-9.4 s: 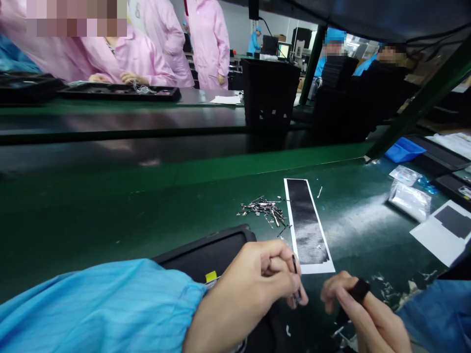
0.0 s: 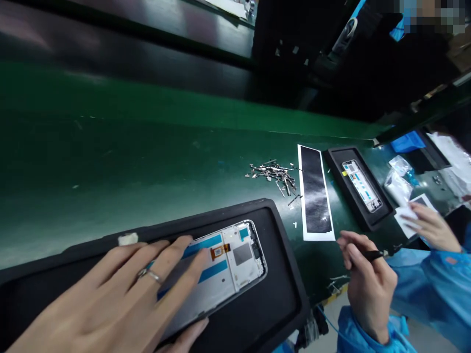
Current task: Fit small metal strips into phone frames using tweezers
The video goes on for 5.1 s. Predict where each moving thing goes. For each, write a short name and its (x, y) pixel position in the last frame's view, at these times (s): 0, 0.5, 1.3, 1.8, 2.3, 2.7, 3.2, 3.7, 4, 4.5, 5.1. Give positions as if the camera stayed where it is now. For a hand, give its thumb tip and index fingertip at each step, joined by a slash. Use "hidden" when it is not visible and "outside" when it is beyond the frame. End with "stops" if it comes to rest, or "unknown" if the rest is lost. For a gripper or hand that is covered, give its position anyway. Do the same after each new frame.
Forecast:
black tweezers: (370, 256) (343, 224) (311, 185) (302, 188) (308, 191) (323, 193) (329, 197) (325, 204) (320, 203) (330, 205) (317, 219)
black tray holding a phone frame: hidden (206, 287) (211, 260) stops
small metal strip: hidden hidden hidden hidden (286, 178) (288, 182) (291, 186) (294, 191) (292, 188) (300, 197) (299, 193)

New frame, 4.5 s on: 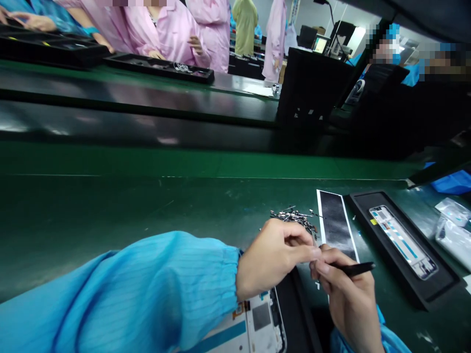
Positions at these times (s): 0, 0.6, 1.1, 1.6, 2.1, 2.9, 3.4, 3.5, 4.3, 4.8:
black tweezers: (350, 270) (337, 286) (355, 283) (407, 334) outside outside (418, 344) (410, 340) outside hidden
small metal strip: (316, 257) (315, 252) (317, 251) (342, 295) (419, 343) (371, 310) (369, 306) (371, 312) outside outside
left hand: (330, 253)/(321, 261) (317, 243)/(315, 262) (326, 245)/(316, 263) (350, 284)/(351, 309) outside (377, 311)/(378, 329) (371, 314)/(368, 331) (372, 318)/(369, 337) outside outside
right hand: (318, 260)/(314, 276) (312, 266)/(308, 261) (316, 264)/(312, 262) (350, 301)/(346, 307) outside (397, 344)/(397, 343) (389, 327)/(382, 318) (380, 324)/(375, 316) outside outside

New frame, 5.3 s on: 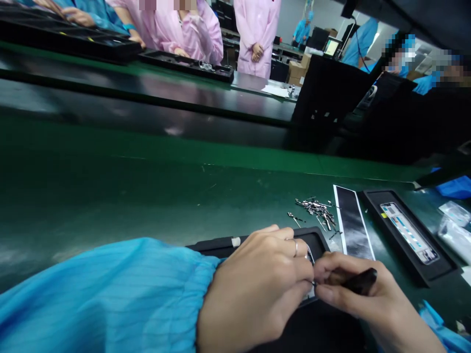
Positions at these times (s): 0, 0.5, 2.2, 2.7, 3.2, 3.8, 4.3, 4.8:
black tweezers: (353, 282) (341, 245) (328, 266) hidden hidden hidden hidden hidden
small metal strip: (313, 282) (301, 251) hidden hidden hidden hidden hidden hidden
left hand: (305, 281)/(302, 303) (294, 247)/(299, 251) (275, 242)/(275, 259) (289, 241)/(282, 261) (286, 240)/(282, 260) (286, 244)/(283, 259) (286, 239)/(283, 261) (287, 241)/(284, 261)
right hand: (316, 289)/(313, 289) (304, 248)/(309, 253) (309, 259)/(303, 254) unknown

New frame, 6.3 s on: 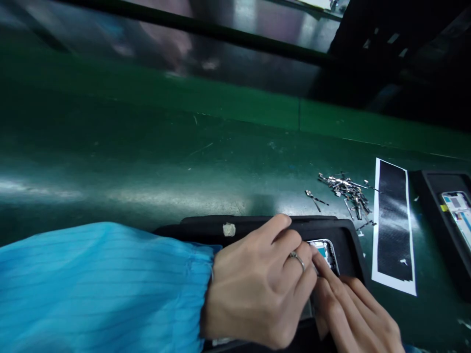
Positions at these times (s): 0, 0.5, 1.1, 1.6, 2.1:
left hand: (309, 275)/(306, 267) (295, 242)/(287, 265) (293, 237)/(289, 261) (286, 239)/(284, 261) (285, 239)/(284, 262)
right hand: (339, 312)/(312, 287) (323, 296)/(311, 289) (339, 300)/(312, 282) (332, 312)/(312, 282) (334, 304)/(309, 282)

